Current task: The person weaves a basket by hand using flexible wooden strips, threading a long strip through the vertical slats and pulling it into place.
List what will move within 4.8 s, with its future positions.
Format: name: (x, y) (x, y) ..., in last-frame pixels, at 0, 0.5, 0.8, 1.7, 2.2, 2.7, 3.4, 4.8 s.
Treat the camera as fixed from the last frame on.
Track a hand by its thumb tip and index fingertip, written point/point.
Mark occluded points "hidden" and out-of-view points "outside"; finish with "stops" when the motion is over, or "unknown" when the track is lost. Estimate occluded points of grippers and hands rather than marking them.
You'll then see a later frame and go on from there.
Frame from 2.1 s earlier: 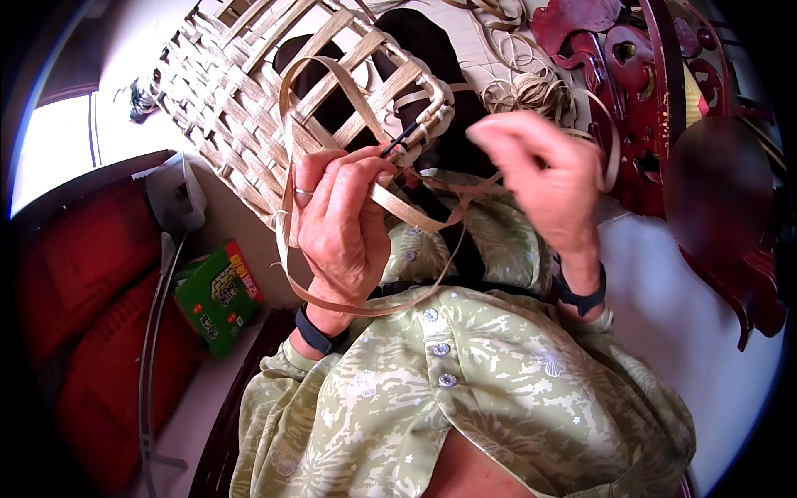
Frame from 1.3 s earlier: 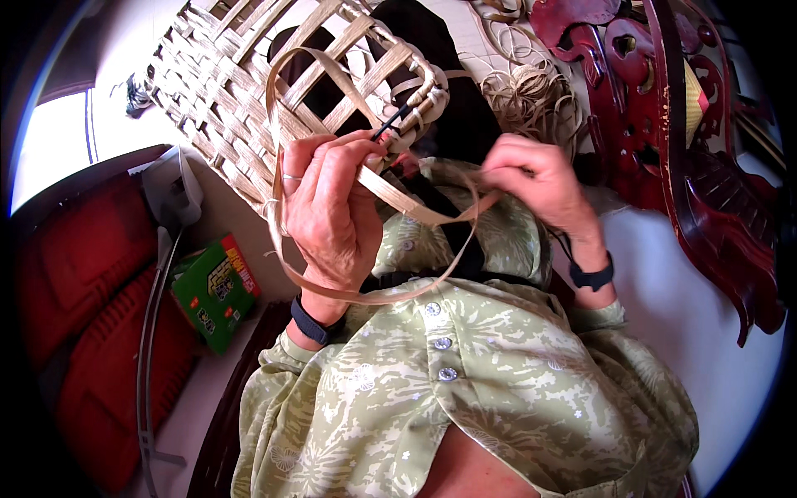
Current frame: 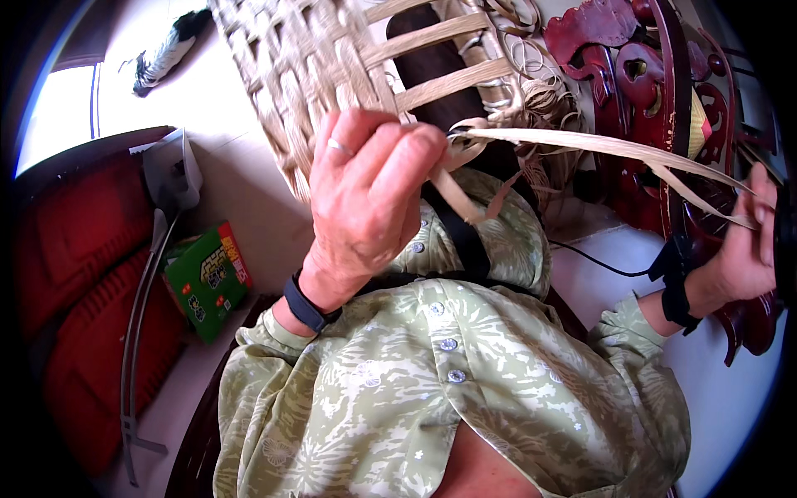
woven basket: (361, 68) (393, 33) (394, 32) (362, 95) (381, 69) (395, 66) (405, 70) (386, 18)
long tan weaving strip: (585, 143) (657, 93) (548, 200) (479, 276) (596, 141) (569, 162) (475, 138) (454, 99)
left hand: (431, 149)/(433, 137) (415, 46)/(414, 45) (415, 82)/(426, 74) (412, 74)/(415, 75) (405, 109)/(409, 101) (411, 124)/(420, 121) (428, 100)/(437, 92) (404, 36)/(400, 40)

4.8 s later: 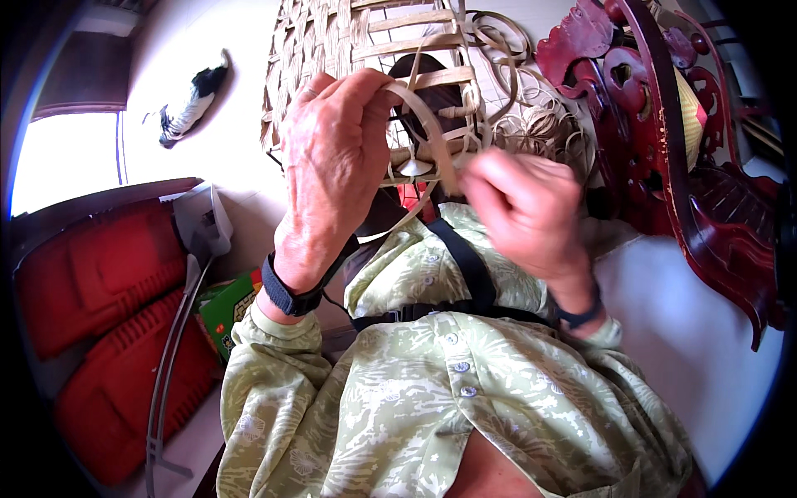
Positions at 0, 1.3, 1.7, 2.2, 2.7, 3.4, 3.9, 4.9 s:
woven basket: (371, 81) (304, 109) (271, 126) (290, 107) (292, 100) (301, 105) (309, 87) (363, 180)
long tan weaving strip: (438, 143) (355, 108) (324, 112) (416, 83) (599, 121) (355, 130) (585, 96) (505, 273)
left hand: (388, 95)/(386, 98) (248, 68)/(256, 64) (254, 78)/(261, 74) (249, 53)/(258, 62) (244, 34)/(257, 47) (259, 35)/(276, 41) (275, 29)/(288, 42) (450, 283)/(442, 272)
right hand: (475, 185)/(475, 177) (474, 45)/(466, 29) (357, 125)/(352, 103) (588, 118)/(566, 130) (772, 198)/(766, 182) (391, 206)/(421, 190) unknown

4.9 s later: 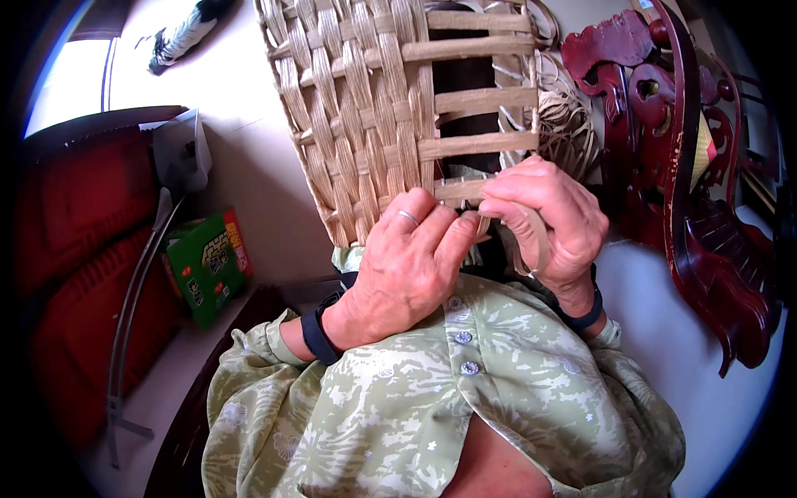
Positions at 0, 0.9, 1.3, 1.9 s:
woven basket: (398, 106) (422, 80) (416, 84) (414, 82)
long tan weaving strip: (538, 237) (568, 192) (489, 208) (487, 209)
left hand: (466, 239)/(466, 224) (448, 195)/(459, 159) (436, 184)/(443, 164) (446, 170)/(445, 145)
right hand: (483, 200)/(497, 187) (507, 150)/(505, 148) (480, 172)/(479, 142) (487, 148)/(478, 135)

